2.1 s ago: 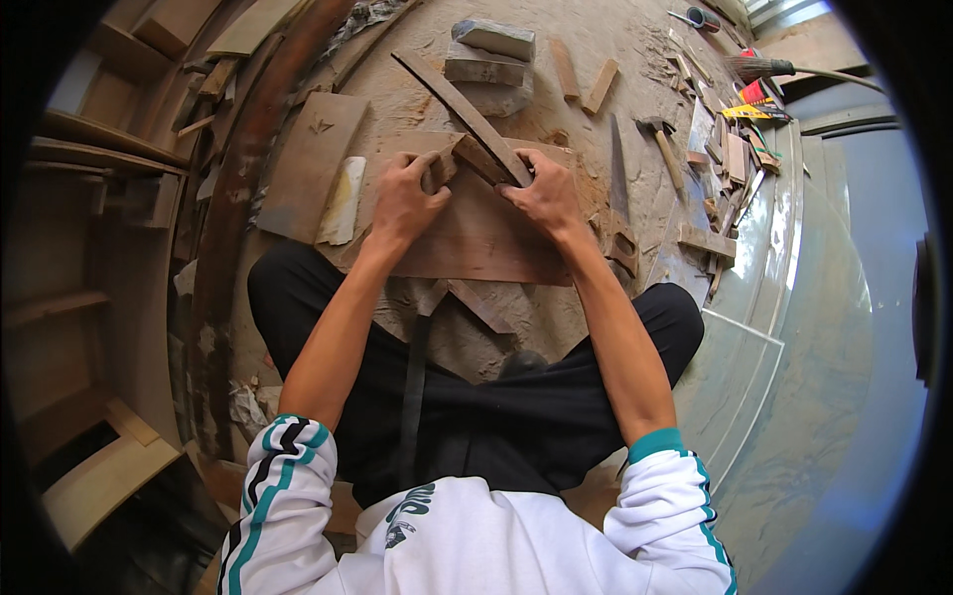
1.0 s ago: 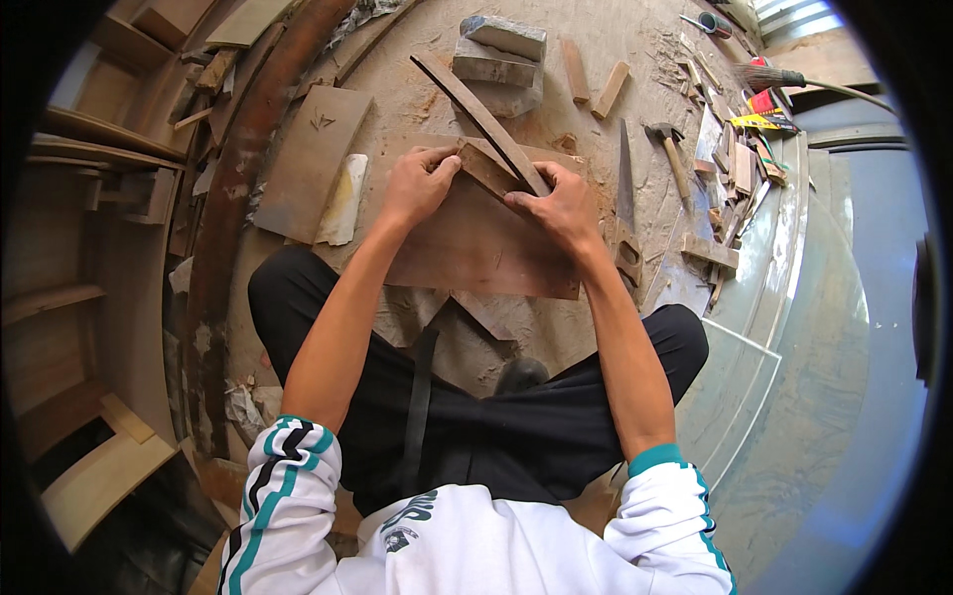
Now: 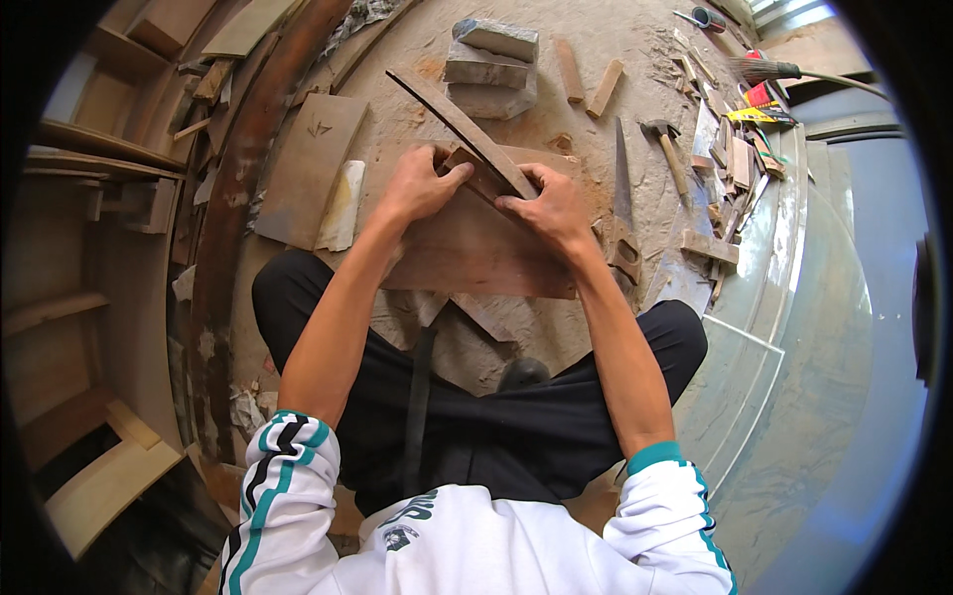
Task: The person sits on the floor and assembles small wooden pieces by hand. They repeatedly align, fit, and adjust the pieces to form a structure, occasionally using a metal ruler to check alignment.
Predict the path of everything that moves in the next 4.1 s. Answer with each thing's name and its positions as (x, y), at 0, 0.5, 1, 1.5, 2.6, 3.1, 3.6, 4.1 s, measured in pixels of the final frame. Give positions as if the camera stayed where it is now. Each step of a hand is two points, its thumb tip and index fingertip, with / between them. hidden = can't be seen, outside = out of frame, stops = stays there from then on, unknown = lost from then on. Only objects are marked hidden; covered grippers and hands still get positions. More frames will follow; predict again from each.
long flat wooden strip: (484, 146) (474, 155) (472, 104) (460, 77) (503, 138) (490, 148) (478, 145) (466, 159)
short wooden slat: (488, 181) (484, 190) (496, 160) (516, 177) (537, 336) (544, 343) (554, 339) (554, 349)
short wooden slat: (442, 161) (447, 192) (416, 230) (419, 242) (390, 371) (380, 369) (389, 337) (353, 431)
left hand: (469, 168)/(445, 159) (459, 209)/(437, 174) (470, 174)/(435, 138) (499, 171)/(439, 126) (478, 372)/(448, 279) (466, 373)/(438, 282) (437, 340)/(440, 274) (430, 314)/(450, 282)
right hand: (500, 203)/(513, 174) (495, 214)/(517, 177) (499, 178)/(514, 143) (518, 184)/(537, 136) (553, 365)/(590, 269) (562, 381)/(605, 270) (563, 381)/(595, 259) (562, 388)/(588, 267)

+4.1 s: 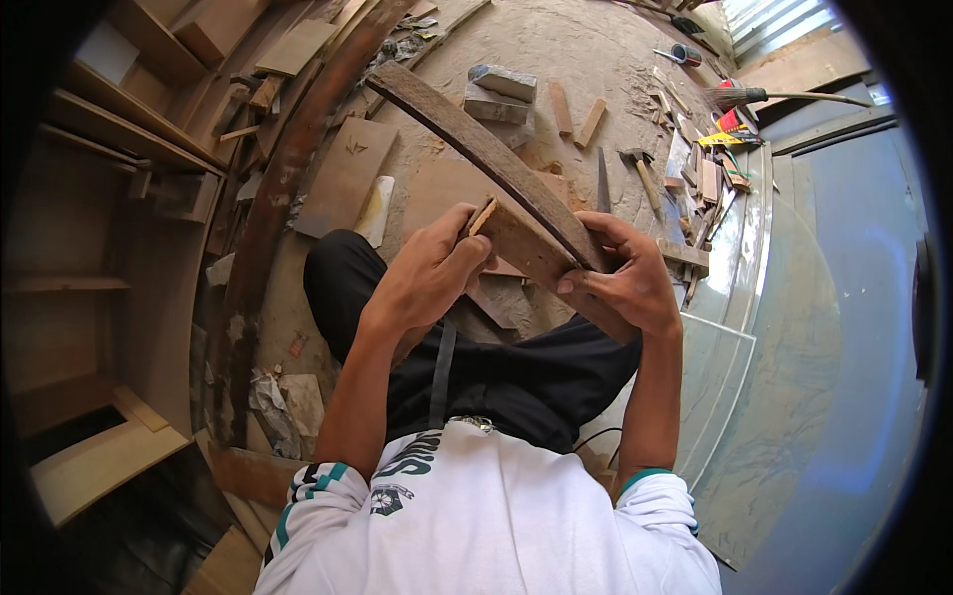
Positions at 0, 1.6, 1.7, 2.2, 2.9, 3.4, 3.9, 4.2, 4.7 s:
long flat wooden strip: (502, 161) (520, 174) (511, 171) (495, 162) (490, 163) (492, 164) (490, 156) (504, 157) (660, 148)
short wooden slat: (551, 268) (560, 275) (561, 279) (566, 292) (580, 309) (586, 305) (578, 290) (579, 280) (545, 230)
short wooden slat: (417, 330) (435, 333) (432, 338) (488, 261) (439, 349) (444, 343) (445, 329) (452, 316) (437, 279)
left hand: (481, 240)/(487, 232) (497, 246)/(506, 238) (494, 255)/(503, 238) (503, 268)/(505, 237) (510, 264)/(525, 228) (509, 254)/(527, 222) (502, 238)/(516, 201) (499, 229)/(512, 204) (465, 199)/(475, 195)
right hand: (558, 289)/(568, 222) (566, 285)/(569, 231) (567, 293)/(574, 235) (556, 284)/(566, 221) (555, 277)/(558, 228) (555, 269)/(553, 223) (546, 252)/(543, 208) (543, 234)/(539, 195) (636, 148)/(642, 138)

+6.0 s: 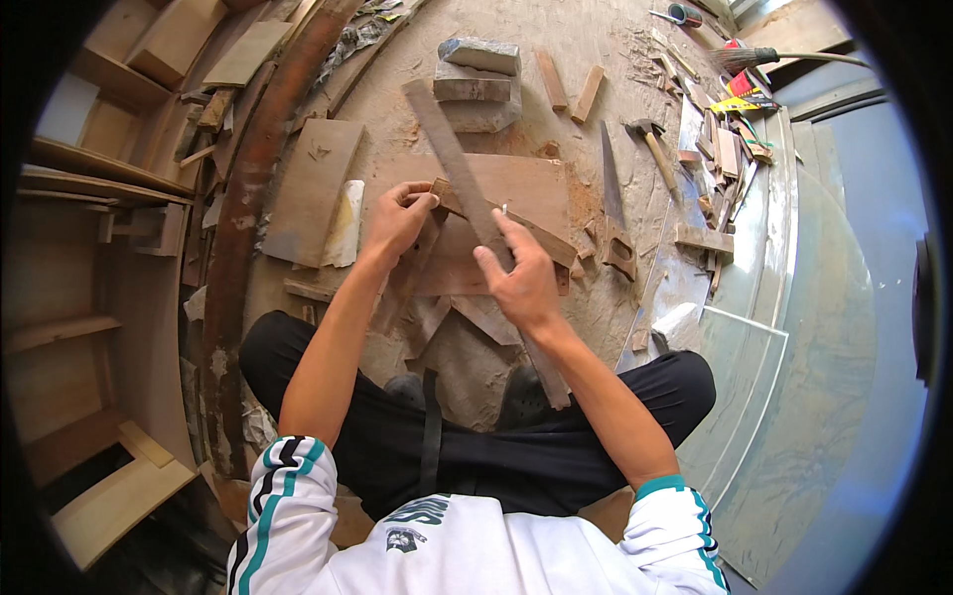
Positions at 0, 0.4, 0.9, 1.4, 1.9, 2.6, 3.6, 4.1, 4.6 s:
long flat wooden strip: (488, 231) (484, 239) (528, 208) (511, 204) (512, 191) (508, 183) (455, 255) (518, 207) (522, 216)
short wooden slat: (514, 223) (523, 233) (496, 218) (490, 216) (491, 201) (489, 201) (505, 209) (490, 201) (490, 201)
short wooden slat: (410, 268) (409, 267) (406, 271) (406, 259) (427, 212) (421, 229) (421, 229) (415, 242) (414, 245)
left hand: (432, 196)/(431, 187) (429, 198)/(428, 193) (431, 199)/(428, 195) (443, 226)/(425, 197) (446, 219)/(430, 181) (431, 166)/(427, 154) (430, 151)/(434, 170) (450, 162)/(441, 167) (452, 171)/(443, 182)
right hand: (486, 248)/(501, 211) (477, 255)/(493, 213) (514, 241)/(538, 188) (510, 244)/(525, 199) (513, 229)/(531, 192) (513, 210)/(526, 188) (457, 261)/(473, 224) (502, 229)/(529, 188) (507, 232)/(529, 187)

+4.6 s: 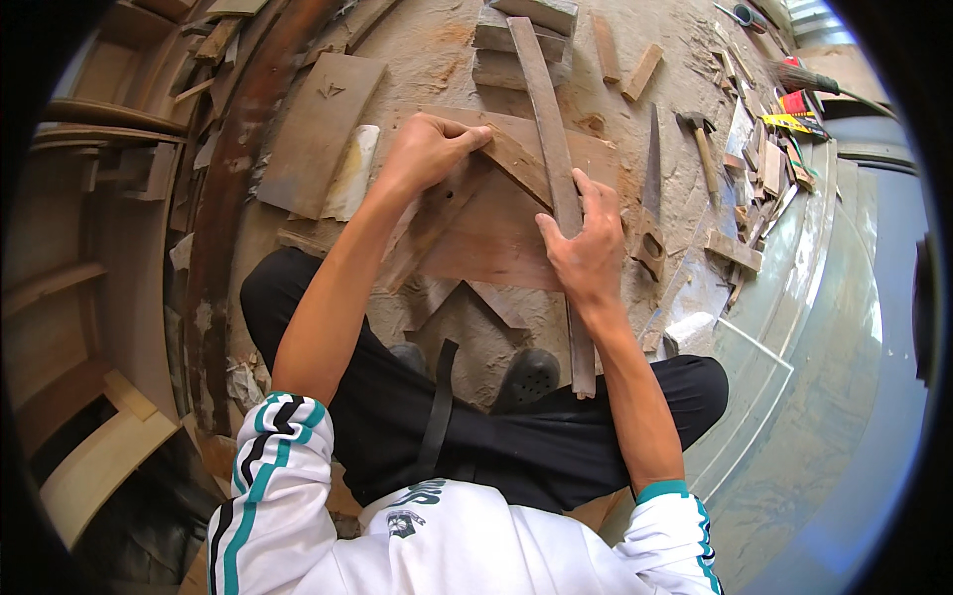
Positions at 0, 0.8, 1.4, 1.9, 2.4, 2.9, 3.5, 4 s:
long flat wooden strip: (566, 201) (556, 181) (548, 177) (531, 148) (530, 151) (531, 161) (522, 213) (507, 219)
short wooden slat: (533, 178) (526, 168) (520, 166) (535, 191) (532, 188) (529, 183) (584, 226) (571, 213)
short wooden slat: (436, 220) (433, 219) (442, 204) (461, 180) (457, 183) stops
right hand: (546, 217)/(580, 170) (540, 194)/(570, 146) (531, 190)/(563, 142) (491, 152)/(521, 93) (493, 159)/(518, 92) (491, 155)/(527, 100) (497, 213)/(538, 165) (488, 231)/(521, 188)

